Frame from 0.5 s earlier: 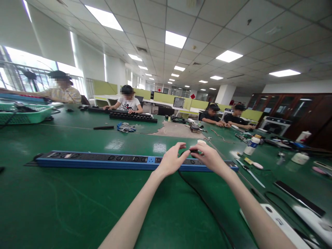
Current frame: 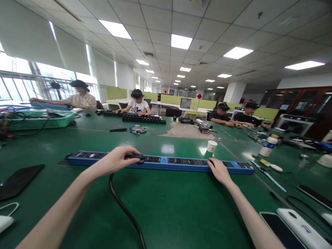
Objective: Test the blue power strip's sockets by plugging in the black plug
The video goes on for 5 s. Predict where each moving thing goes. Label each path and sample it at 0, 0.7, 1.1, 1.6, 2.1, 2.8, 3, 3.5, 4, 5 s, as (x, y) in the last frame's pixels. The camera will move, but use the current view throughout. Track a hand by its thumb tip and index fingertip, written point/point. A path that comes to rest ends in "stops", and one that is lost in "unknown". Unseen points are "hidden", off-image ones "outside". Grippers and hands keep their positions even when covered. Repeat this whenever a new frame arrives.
black plug with power cord: (139, 158) (103, 151) (105, 154) (105, 154) (108, 147) (113, 143) (115, 144) (96, 144) (110, 153) (113, 149)
left hand: (141, 159)/(141, 156) (105, 150)/(99, 148) (108, 154)/(102, 152) (109, 152)/(103, 151) (113, 146)/(114, 146) (115, 146)/(117, 140) (116, 144)/(115, 140) (98, 141)/(90, 142) (115, 149)/(110, 148) (118, 148)/(114, 148)
right hand: (209, 161)/(207, 158) (213, 164)/(210, 159) (212, 164)/(209, 159) (212, 164)/(209, 159) (213, 164)/(210, 159) (213, 164)/(210, 159) (212, 163)/(209, 159) (212, 164)/(210, 159) (212, 164)/(210, 159) (198, 169)/(198, 171)

